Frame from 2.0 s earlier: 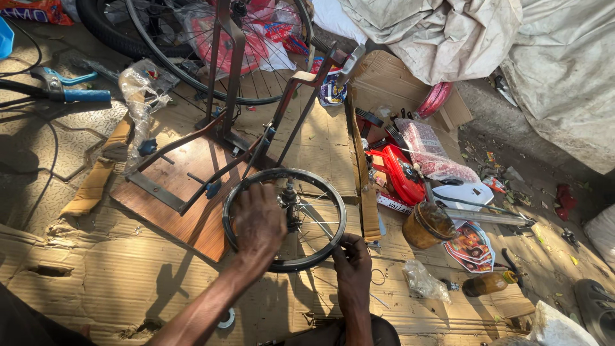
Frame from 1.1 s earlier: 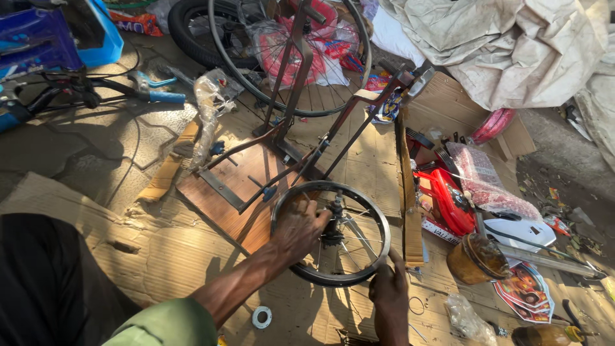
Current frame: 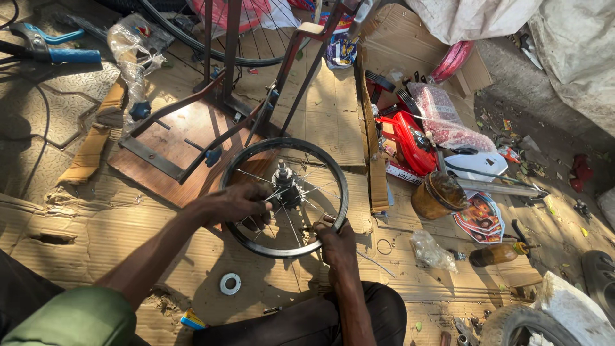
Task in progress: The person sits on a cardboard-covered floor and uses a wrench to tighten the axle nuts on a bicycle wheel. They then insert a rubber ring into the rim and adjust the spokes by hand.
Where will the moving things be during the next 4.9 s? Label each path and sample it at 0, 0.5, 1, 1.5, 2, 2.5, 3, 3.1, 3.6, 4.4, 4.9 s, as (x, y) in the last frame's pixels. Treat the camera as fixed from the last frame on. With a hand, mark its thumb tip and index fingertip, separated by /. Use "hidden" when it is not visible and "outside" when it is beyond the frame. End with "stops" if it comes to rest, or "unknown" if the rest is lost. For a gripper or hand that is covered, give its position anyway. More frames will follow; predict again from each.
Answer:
small black spoked bicycle wheel: (284, 198) (285, 196) (285, 197) (286, 197) (288, 196) (294, 200) (295, 194) (293, 193) (297, 197) (304, 194) (299, 198)
left hand: (271, 203)/(270, 211) (268, 187)/(272, 196) (248, 212)/(247, 212) (246, 222)/(246, 212) (251, 226)/(246, 215) (296, 237)/(292, 207) (310, 234)/(302, 234) (309, 236)/(301, 236) (303, 240)/(308, 237) (323, 222)/(335, 222) (328, 223)/(334, 218)
right hand: (318, 225)/(323, 220) (318, 221)/(321, 221) (321, 213)/(324, 219) (321, 216)/(324, 220) (325, 211)/(327, 216) (342, 217)/(337, 228) (368, 213)/(360, 207) (365, 215)/(358, 205) (351, 224)/(361, 213) (320, 242)/(325, 239) (330, 242)/(333, 243)

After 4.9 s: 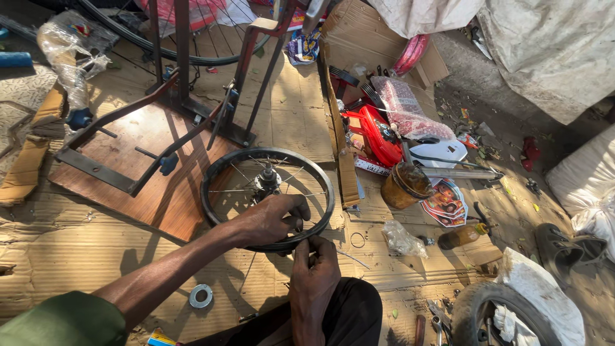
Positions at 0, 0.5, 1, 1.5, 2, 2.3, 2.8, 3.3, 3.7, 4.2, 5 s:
left hand: (299, 222)/(304, 217) (299, 222)/(305, 218) (290, 225)/(302, 222) (294, 224)/(303, 217) (295, 225)/(303, 218) (290, 222)/(304, 217) (297, 222)/(303, 217) (280, 222)/(301, 215) (286, 218)/(300, 211) (293, 220)/(298, 205) (295, 225)/(293, 214)

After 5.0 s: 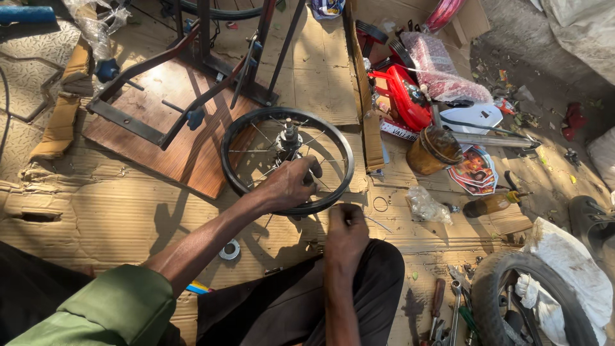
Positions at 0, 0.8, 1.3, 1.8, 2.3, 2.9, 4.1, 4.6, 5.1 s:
small black spoked bicycle wheel: (287, 161) (277, 169) (276, 164) stops
left hand: (319, 186)/(317, 176) (278, 173)/(261, 166) (260, 161)/(255, 159) (260, 170)/(261, 154) (298, 179)/(303, 169) (305, 182)/(293, 184) (304, 179)/(303, 190) (309, 178)/(311, 186) (315, 177)/(301, 187)
right hand: (335, 206)/(335, 205) (325, 195)/(317, 210) (327, 183)/(327, 200) (318, 191)/(314, 201) (323, 192)/(317, 205) (333, 187)/(321, 203) (329, 186)/(323, 190) (326, 189)/(325, 188) (332, 183)/(329, 190)

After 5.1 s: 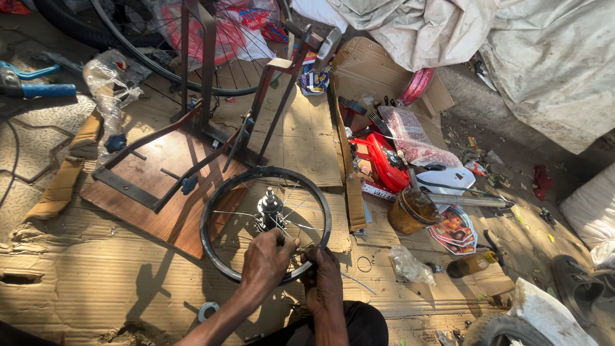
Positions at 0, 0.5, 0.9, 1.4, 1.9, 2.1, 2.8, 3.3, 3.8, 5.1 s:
left hand: (299, 239)/(286, 248) (289, 244)/(289, 248) (298, 254)/(309, 244) (311, 248)/(317, 243) (306, 252)/(314, 248) (308, 246)/(320, 246) (312, 244)/(315, 237) (313, 243)/(313, 234) (317, 242)/(317, 239) (307, 240)/(305, 247)
right hand: (316, 244)/(313, 251) (314, 247)/(312, 253) (329, 228)/(314, 253) (341, 248)/(336, 246) (343, 262)/(336, 258) (339, 269)/(340, 263) (323, 260)/(331, 254) (324, 257)/(323, 250) (323, 260)/(322, 249) (312, 257)/(313, 251)

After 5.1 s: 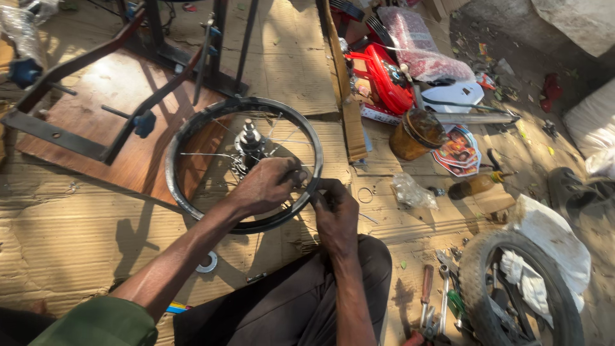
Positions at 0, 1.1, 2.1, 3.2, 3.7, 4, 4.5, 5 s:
left hand: (303, 175)/(300, 182) (299, 177)/(290, 185) (264, 172)/(271, 164) (288, 188)/(284, 197) (292, 172)/(296, 187) (299, 175)/(302, 185) (299, 175)/(292, 174) (299, 175)/(302, 180)
right hand: (310, 193)/(310, 186) (307, 192)/(308, 186) (312, 195)/(311, 186) (340, 171)/(333, 160) (340, 189)/(337, 190) (335, 191)/(336, 190) (332, 201)/(336, 191) (325, 205)/(329, 196)

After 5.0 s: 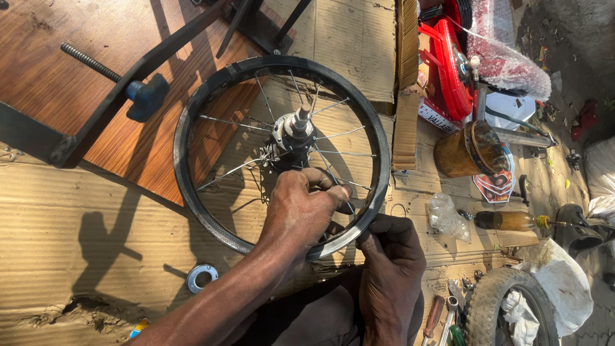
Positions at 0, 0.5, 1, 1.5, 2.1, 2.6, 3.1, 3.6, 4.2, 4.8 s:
small black spoked bicycle wheel: (283, 158) (281, 157) (278, 153) (276, 151) (292, 163) (286, 169) (287, 166) (290, 164) (289, 164) (293, 169)
left hand: (345, 193)/(345, 198) (344, 192)/(343, 195) (339, 189)/(335, 194) (317, 198)/(318, 196) (354, 199)/(357, 205) (358, 199)/(359, 192) (350, 191)/(354, 186) (308, 141)/(314, 134) (260, 79)/(253, 77) (270, 77)/(262, 76)
right hand: (363, 231)/(370, 221) (359, 228)/(368, 219) (353, 223)/(359, 211) (348, 218)/(354, 206) (359, 211)/(364, 203) (364, 220)/(360, 200) (365, 220)/(362, 197) (368, 216)/(361, 199) (370, 223)/(363, 204) (374, 225)/(364, 206)

